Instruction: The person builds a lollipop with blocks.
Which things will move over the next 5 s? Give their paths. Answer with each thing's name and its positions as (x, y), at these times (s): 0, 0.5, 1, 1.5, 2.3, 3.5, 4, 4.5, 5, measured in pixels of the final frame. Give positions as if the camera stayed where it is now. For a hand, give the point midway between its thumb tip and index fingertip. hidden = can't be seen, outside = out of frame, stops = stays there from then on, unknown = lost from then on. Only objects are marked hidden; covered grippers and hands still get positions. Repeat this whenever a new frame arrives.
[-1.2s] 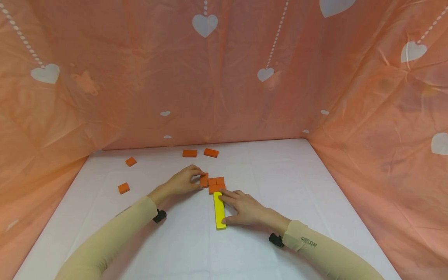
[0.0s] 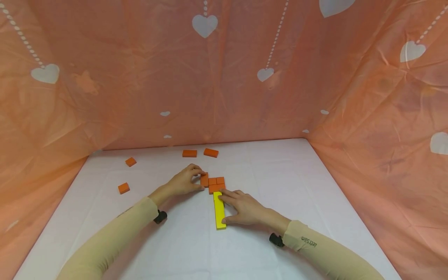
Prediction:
orange rectangular block: (211, 152) (211, 152) (211, 152) (211, 152) (211, 153) (227, 169) (231, 179) stops
left hand: (203, 181) (205, 182) (215, 194) (220, 197) unknown

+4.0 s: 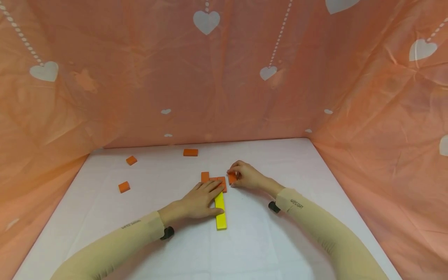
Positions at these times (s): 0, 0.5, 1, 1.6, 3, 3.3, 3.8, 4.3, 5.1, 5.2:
orange square block: (124, 187) (124, 187) (124, 187) (124, 187) (124, 187) (124, 187) (124, 187) (124, 187) (129, 184) (131, 181)

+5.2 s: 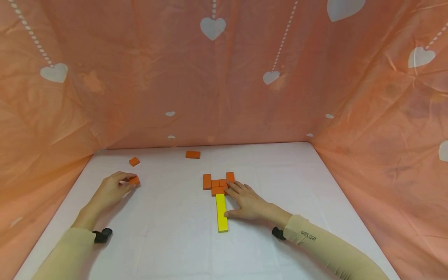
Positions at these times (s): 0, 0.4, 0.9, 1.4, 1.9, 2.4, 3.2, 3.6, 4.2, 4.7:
orange square block: (134, 181) (149, 172) (171, 165) (192, 162) (207, 166) (215, 172) (216, 174) stops
left hand: (133, 181) (147, 173) (169, 166) (189, 163) (206, 167) (214, 173) stops

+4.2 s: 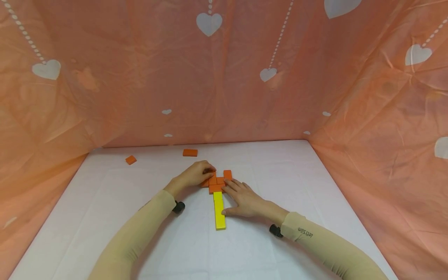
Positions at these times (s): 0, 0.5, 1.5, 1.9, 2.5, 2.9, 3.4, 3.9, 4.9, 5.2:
orange square block: (131, 159) (131, 159) (131, 159) (131, 160) (130, 160) (130, 160) (131, 161) (141, 158) (197, 156) (210, 162)
left hand: (212, 174) (212, 174) (160, 152) (133, 153) (126, 159) (126, 161) (126, 162) (137, 158) (192, 158) (205, 165)

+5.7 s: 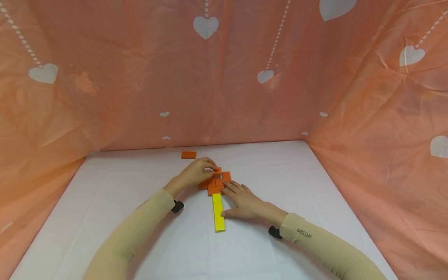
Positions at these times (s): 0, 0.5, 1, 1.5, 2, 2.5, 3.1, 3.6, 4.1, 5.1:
orange rectangular block: (188, 155) (188, 155) (188, 155) (188, 155) (188, 155) (189, 155) (189, 156) (189, 156) (193, 157) (214, 169)
left hand: (213, 172) (215, 176) (215, 177) (215, 178) (214, 175) (196, 160) (183, 156) (182, 157) (186, 158) (207, 170)

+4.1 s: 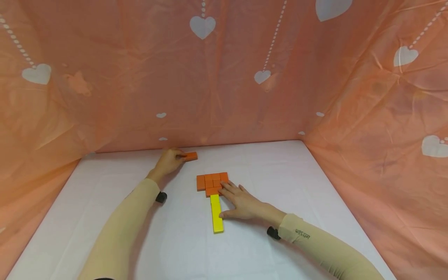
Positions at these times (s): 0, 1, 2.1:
orange rectangular block: (190, 156) (211, 168) hidden
left hand: (183, 158) (204, 169) unknown

